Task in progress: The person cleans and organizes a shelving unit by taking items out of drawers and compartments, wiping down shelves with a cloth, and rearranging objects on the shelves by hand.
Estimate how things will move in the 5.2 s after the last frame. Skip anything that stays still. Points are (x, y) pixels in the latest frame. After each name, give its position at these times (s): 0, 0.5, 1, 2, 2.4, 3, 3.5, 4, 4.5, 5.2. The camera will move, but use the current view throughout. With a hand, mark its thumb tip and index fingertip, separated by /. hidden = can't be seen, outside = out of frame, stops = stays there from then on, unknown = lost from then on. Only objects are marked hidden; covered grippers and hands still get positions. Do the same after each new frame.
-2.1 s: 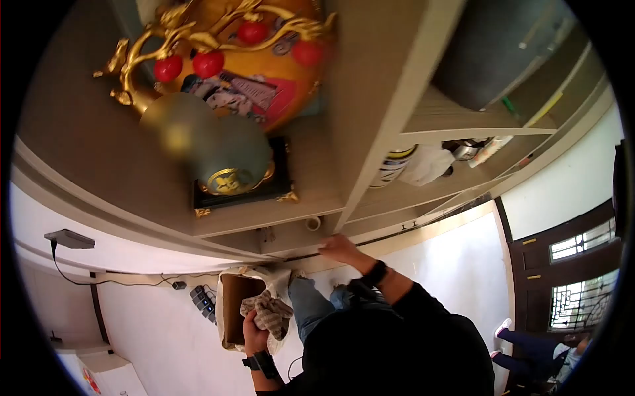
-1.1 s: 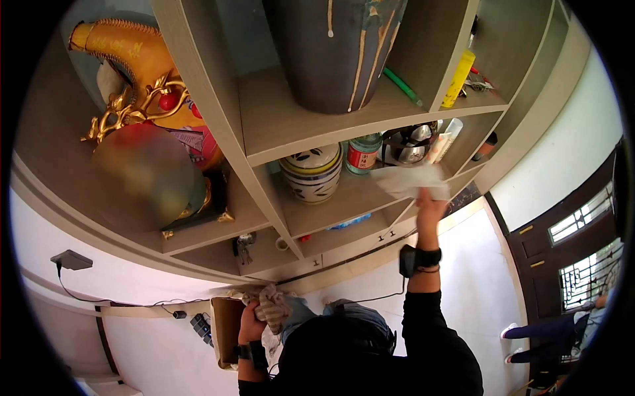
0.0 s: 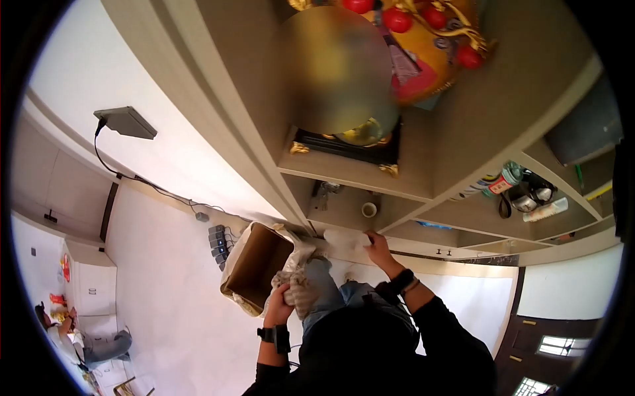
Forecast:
striped cleaning cloth: (297, 290) (270, 297) (275, 286) (279, 290) (300, 279) (332, 276) (318, 283) (304, 285) (275, 294) (277, 282)
translucent white plastic bag: (345, 242) hidden hidden hidden hidden (346, 190) (346, 190) (346, 190) hidden hidden
slim cream-colored packet: (540, 213) (540, 213) (540, 213) (540, 213) (540, 213) (542, 214) (539, 217) (434, 275) (336, 209) hidden
left hand: (291, 287)/(297, 282) (258, 291)/(265, 285) (264, 279)/(270, 275) (268, 284)/(274, 278) (290, 271)/(298, 267) (327, 274)/(330, 263) (310, 272)/(318, 272) (296, 279)/(305, 275) (264, 288)/(270, 282) (266, 275)/(273, 271)
right hand: (360, 245)/(360, 234) (360, 199)/(362, 196) (373, 196)/(373, 194) (348, 200)/(349, 197) (389, 270)/(386, 258) (547, 221)/(559, 216) (545, 216)/(552, 211) (444, 276)/(450, 265) (335, 204)/(340, 202) (340, 207)/(341, 202)

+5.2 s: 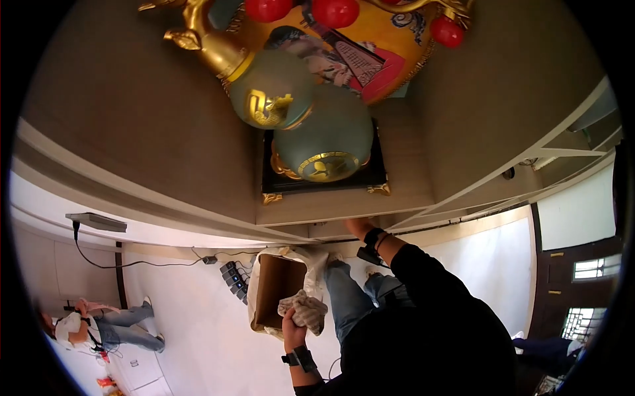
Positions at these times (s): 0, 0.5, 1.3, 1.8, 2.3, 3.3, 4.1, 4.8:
striped cleaning cloth: (307, 311) (310, 305) (406, 222) (432, 236) (476, 192) (474, 207) (471, 216) (480, 235)
dark brown strap: (508, 173) (508, 173) (508, 173) (508, 173) (508, 173) (511, 167) (526, 170) (540, 173)
left hand: (293, 308)/(298, 301) (297, 301)/(302, 295) (404, 242)/(383, 218) (444, 241)/(438, 231) (485, 201)/(478, 188) (479, 217)/(483, 203) (471, 222)/(467, 209) (481, 237)/(464, 232)
right hand: (343, 217)/(342, 212) (349, 228)/(351, 210) (460, 279)/(464, 262) (464, 293)/(465, 276) (528, 251)/(527, 241) (514, 171)/(510, 165) (501, 159)/(500, 160) (532, 171)/(530, 169)

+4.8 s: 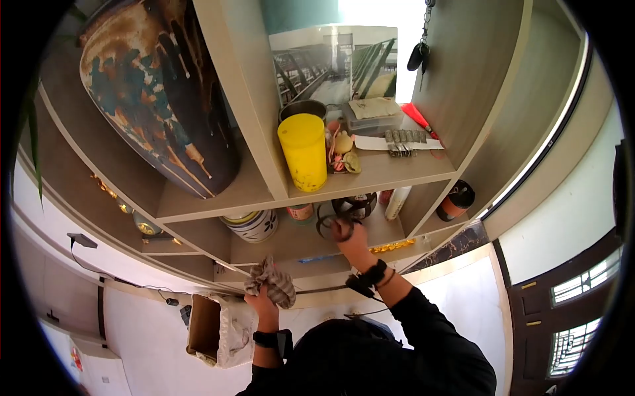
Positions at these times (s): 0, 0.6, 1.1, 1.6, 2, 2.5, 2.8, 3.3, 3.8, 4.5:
striped cleaning cloth: (272, 282) (293, 275) (294, 276) (303, 276) (307, 274) (299, 273) (295, 280) (286, 281) (283, 280) (283, 286)
small clear plastic sleeve: hidden (354, 233) (371, 232) (354, 240) (340, 235) (360, 223) (382, 206) (416, 103) (327, 93) (320, 91)
left hand: (266, 282)/(254, 277) (287, 274)/(280, 266) (289, 275)/(282, 265) (295, 273)/(291, 264) (299, 271)/(293, 261) (292, 270)/(285, 264) (288, 278)/(279, 267) (280, 278)/(273, 268) (277, 278)/(272, 269) (275, 284)/(271, 274)
right hand: (336, 224)/(337, 223) (357, 238)/(361, 235) (381, 233)/(381, 233) (366, 252)/(366, 246) (356, 251)/(351, 244) (378, 237)/(377, 233) (394, 222)/(392, 219) (435, 117)/(439, 112) (334, 86)/(336, 80) (328, 87)/(321, 87)

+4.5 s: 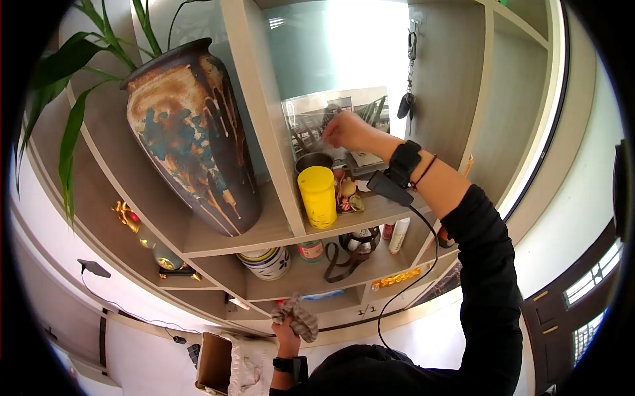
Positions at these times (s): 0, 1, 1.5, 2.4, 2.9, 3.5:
right hand: (332, 140)/(327, 140) (326, 147)/(331, 147) (331, 148)/(337, 145) (335, 152)/(339, 150) (338, 155)/(330, 152) (351, 90)/(345, 64)

